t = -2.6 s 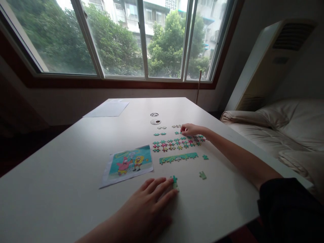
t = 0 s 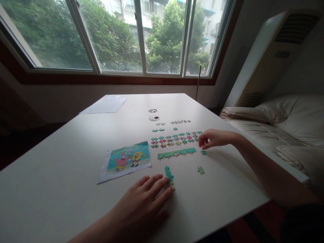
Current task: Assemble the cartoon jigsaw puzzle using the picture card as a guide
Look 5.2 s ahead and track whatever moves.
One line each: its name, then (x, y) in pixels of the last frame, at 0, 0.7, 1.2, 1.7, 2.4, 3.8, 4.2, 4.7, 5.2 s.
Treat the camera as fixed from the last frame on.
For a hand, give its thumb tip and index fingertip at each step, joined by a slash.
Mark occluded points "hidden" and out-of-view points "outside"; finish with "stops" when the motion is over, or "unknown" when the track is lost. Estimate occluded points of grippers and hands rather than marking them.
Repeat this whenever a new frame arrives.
teal and light green jigsaw section: (171, 181) (166, 181) (167, 186) (175, 194) (175, 194) (176, 194) (176, 196) (163, 184) (164, 181)
teal jigsaw edge piece: (168, 170) (164, 170) (165, 171) (174, 177) (173, 178) (174, 180) (173, 182) (161, 171) (161, 169)
teal jigsaw edge piece: (204, 153) (203, 152) (203, 151) (174, 168) (172, 169) (173, 172) (171, 173) (161, 164) (161, 163)
left hand: (164, 209)/(175, 194) (166, 213)/(170, 186) (165, 206)/(169, 181) (166, 220)/(177, 190) (166, 219)/(177, 191) (166, 219)/(177, 191) (154, 174)/(158, 161) stops
right hand: (203, 148)/(202, 149) (205, 154)/(204, 152) (205, 155)/(203, 152) (175, 170)/(174, 168) (173, 168)/(171, 168) (179, 170)/(178, 170) (177, 172)/(176, 172) (165, 163)/(165, 162) (166, 161)/(165, 161)

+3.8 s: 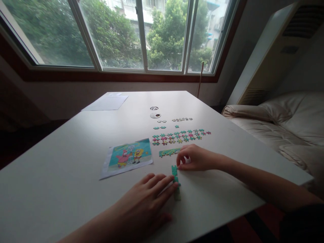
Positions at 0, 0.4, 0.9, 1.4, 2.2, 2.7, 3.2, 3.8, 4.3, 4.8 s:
teal and light green jigsaw section: (177, 191) (177, 193) (164, 180) (165, 178) stops
teal jigsaw edge piece: (176, 178) (174, 179) (163, 168) stops
teal jigsaw edge piece: (174, 169) (173, 171) (162, 162) stops
light green jigsaw piece: (202, 168) (202, 168) (202, 168) (202, 168) (202, 168) (202, 168) (194, 168) (190, 172) stops
left hand: (167, 215)/(178, 188) (155, 171)/(160, 159) (155, 169)/(160, 157) (156, 169)/(161, 157) (155, 171)/(162, 161) (157, 193)/(167, 184) (161, 197)/(171, 184) (186, 207)/(192, 193) (195, 210)/(195, 194) (195, 206)/(194, 194)
right hand: (180, 168)/(180, 167) (178, 169)/(177, 170) (167, 160)/(166, 160) (167, 158)/(166, 158) (180, 149)/(178, 150) (199, 150)/(199, 148) (197, 174)/(195, 168) (185, 139)/(185, 139) (165, 128)/(165, 128) (166, 131)/(166, 129)

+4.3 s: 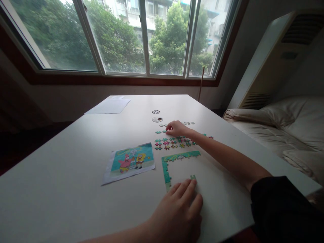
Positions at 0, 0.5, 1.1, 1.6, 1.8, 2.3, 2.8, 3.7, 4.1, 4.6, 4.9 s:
teal jigsaw edge piece: (166, 132) (166, 132) (194, 162) (192, 172) stops
left hand: (198, 218)/(198, 201) (198, 215)/(198, 201) (199, 215)/(198, 200) (198, 214)/(199, 200) (197, 214)/(199, 200) (195, 212)/(199, 199) (196, 213)/(200, 198) (195, 214)/(197, 200) (197, 218)/(200, 189) (197, 218)/(199, 192) (197, 217)/(199, 191)
right hand: (167, 132)/(167, 131) (168, 134)/(168, 133) (195, 160)/(191, 159) (191, 170)/(186, 165) (190, 170)/(186, 166) (192, 167)/(190, 165) (192, 170)/(191, 168) (182, 131)/(181, 130) (179, 133)/(178, 131) stops

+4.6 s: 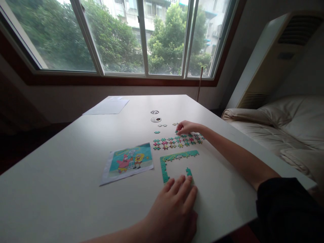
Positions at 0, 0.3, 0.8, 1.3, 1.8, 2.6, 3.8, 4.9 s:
teal jigsaw edge piece: (188, 171) (188, 172) (193, 176) (193, 176) (193, 177) (190, 178) (188, 176) (188, 176)
teal jigsaw edge piece: (177, 132) (176, 133) (186, 155) (190, 168) (191, 170) (188, 171) (186, 169) (186, 170)
left hand: (196, 217)/(197, 191) (196, 217)/(198, 191) (196, 219)/(200, 196) (196, 218)/(202, 198) (195, 218)/(201, 198) (195, 215)/(201, 199) (196, 213)/(198, 200) (197, 214)/(198, 200)
right hand: (177, 136)/(177, 133) (177, 136)/(178, 133) (187, 156)/(185, 154) (192, 169)/(189, 169) (191, 170)/(190, 171) (194, 170)/(186, 175) (180, 144)/(177, 144) (159, 136)/(159, 134)

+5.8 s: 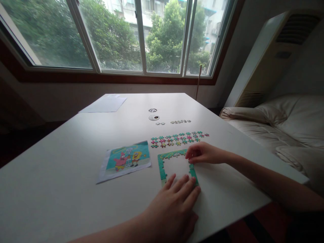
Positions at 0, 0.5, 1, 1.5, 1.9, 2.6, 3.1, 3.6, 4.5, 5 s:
light green jigsaw piece: (196, 183) (196, 183) (198, 187) (205, 184) (204, 173) (205, 173) (205, 173) (205, 172) (201, 170) (201, 170)
teal jigsaw edge piece: (193, 173) (193, 174) (195, 177) (201, 175) (201, 166) (202, 166) (201, 166) (202, 165) (198, 164) (198, 164)
teal jigsaw edge piece: (191, 166) (191, 167) (192, 171) (198, 168) (198, 160) (199, 160) (198, 160) (198, 159) (195, 159) (195, 159)
teal jigsaw edge piece: (189, 159) (190, 161) (190, 164) (196, 160) (196, 155) (197, 155) (196, 155) (196, 154) (193, 154) (193, 154)
left hand: (198, 217)/(202, 191) (197, 216)/(200, 189) (196, 216)/(200, 195) (192, 204)/(194, 182) (155, 180)/(161, 169) (153, 185)/(162, 174) (153, 189)/(164, 174) (154, 192)/(164, 176) (155, 204)/(162, 187) (154, 204)/(163, 189)
right hand: (190, 163)/(186, 160) (190, 162)/(189, 161) (192, 168)/(190, 162) (197, 164)/(195, 158) (197, 156)/(196, 152) (195, 150)/(194, 149) (199, 154)/(198, 151) (205, 173)/(193, 152) (204, 174)/(190, 151) (204, 174)/(190, 151)

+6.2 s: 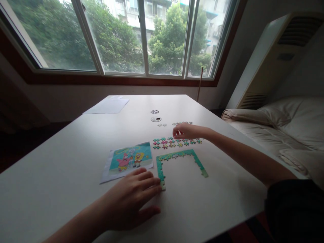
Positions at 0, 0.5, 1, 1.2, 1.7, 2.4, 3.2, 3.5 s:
pale green jigsaw piece: (159, 125) (159, 125) (159, 125) (159, 127) (168, 185) stops
right hand: (176, 139)/(175, 139) (161, 127)/(160, 124) (161, 127)/(160, 125) (161, 129)/(161, 127) (170, 186)/(169, 181) (169, 184)/(166, 183) (173, 185)/(172, 182) (172, 185)/(172, 181)

